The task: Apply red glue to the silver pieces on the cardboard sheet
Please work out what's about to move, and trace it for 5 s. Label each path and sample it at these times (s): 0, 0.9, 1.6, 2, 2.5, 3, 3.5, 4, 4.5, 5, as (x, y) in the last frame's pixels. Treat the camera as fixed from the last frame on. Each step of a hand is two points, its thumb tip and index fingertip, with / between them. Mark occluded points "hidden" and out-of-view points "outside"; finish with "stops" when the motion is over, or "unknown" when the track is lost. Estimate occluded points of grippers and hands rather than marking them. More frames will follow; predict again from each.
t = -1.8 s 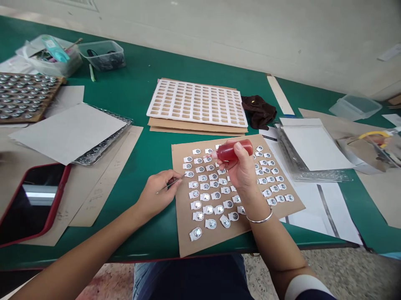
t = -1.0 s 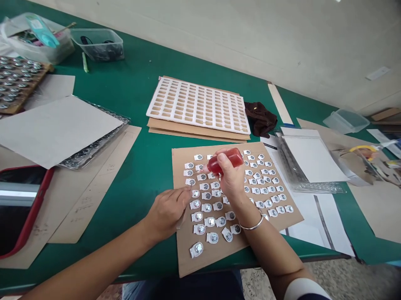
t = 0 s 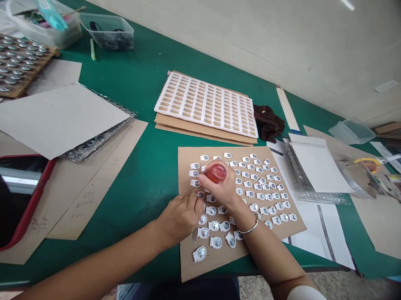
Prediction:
red glue squeeze bottle: (216, 173) (212, 176) (212, 176) (213, 175) (214, 175) (216, 173) (217, 173) (217, 174) (225, 180) (233, 187)

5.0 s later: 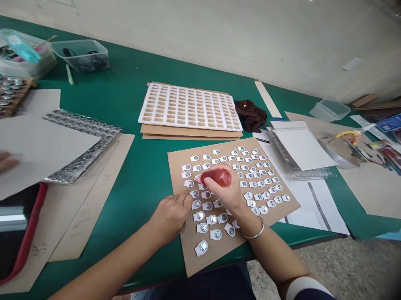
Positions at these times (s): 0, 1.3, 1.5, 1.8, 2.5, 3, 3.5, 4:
red glue squeeze bottle: (216, 178) (205, 181) (205, 181) (205, 180) (206, 178) (208, 178) (210, 180) (215, 182)
thin metal pick tool: (184, 212) (185, 212) (185, 213) (185, 211) (185, 210) (183, 209) (181, 209) (172, 195)
left hand: (175, 207)/(179, 206) (173, 207)/(178, 208) (172, 208)/(178, 209) (171, 208)/(178, 209) (171, 208)/(178, 209) (170, 207)/(176, 209) (172, 203)/(178, 202) (172, 194)/(173, 195)
right hand: (193, 182)/(199, 173) (181, 185)/(186, 180) (182, 184)/(187, 180) (182, 183)/(188, 178) (184, 180)/(190, 177) (186, 180)/(191, 177) (186, 184)/(192, 179) (193, 184)/(199, 178)

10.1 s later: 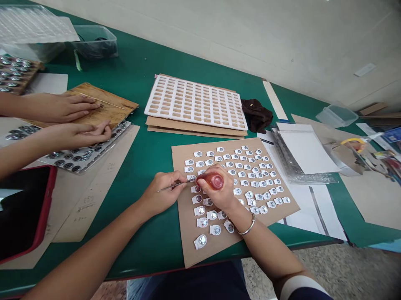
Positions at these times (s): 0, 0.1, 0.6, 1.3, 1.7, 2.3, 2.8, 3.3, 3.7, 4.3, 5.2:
red glue squeeze bottle: (211, 181) (212, 181) (214, 180) (220, 175) (230, 163) (238, 159) (257, 159) (262, 134) (232, 138) (211, 142) (198, 152)
thin metal pick tool: (173, 186) (173, 186) (173, 186) (172, 187) (172, 190) (170, 192) (166, 172) (171, 166) (177, 182) (180, 191) (184, 188)
left hand: (173, 185)/(174, 188) (173, 185)/(174, 188) (174, 185)/(174, 187) (173, 186)/(174, 188) (173, 188)/(175, 189) (171, 187)/(174, 183) (173, 172)/(171, 171) (177, 165)/(175, 164) (174, 180)/(177, 175) (175, 186)/(179, 180) (175, 186)/(179, 183)
right hand: (187, 184)/(192, 177) (187, 184)/(193, 177) (189, 184)/(195, 177) (201, 173)/(205, 171) (221, 161)/(215, 159) (231, 158)/(222, 156) (246, 153)/(237, 151) (254, 123)/(231, 120) (217, 127)/(213, 134) (190, 139)/(193, 145) (174, 156)/(182, 155)

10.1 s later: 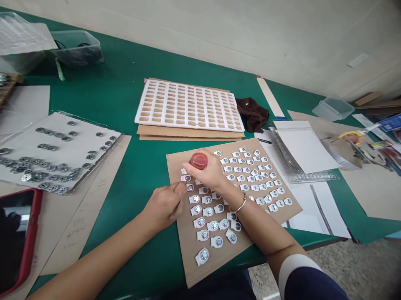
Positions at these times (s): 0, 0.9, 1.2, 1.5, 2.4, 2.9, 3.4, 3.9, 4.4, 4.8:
red glue squeeze bottle: (198, 161) (214, 177) (212, 177) (211, 177) (210, 180) (209, 182) (209, 182) (209, 182) stops
thin metal pick tool: (178, 203) (171, 195) (171, 195) (171, 195) (171, 196) (171, 195) (171, 194) (170, 192) (168, 188) (167, 186)
left hand: (170, 196)/(176, 195) (170, 191)/(174, 189) (170, 191)/(173, 190) (170, 191)/(173, 190) (170, 192)/(173, 190) (170, 191)/(173, 191) (170, 191)/(174, 191) (170, 190)/(173, 190) (169, 187)/(171, 188) (169, 186)/(170, 187)
right hand: (172, 166)/(183, 166) (193, 180)/(197, 173) (190, 181)/(195, 173) (190, 181)/(195, 173) (187, 185)/(192, 176) (187, 186)/(191, 177) (187, 187)/(190, 179) (187, 187)/(190, 179) (188, 184)/(192, 177) (188, 183)/(191, 178)

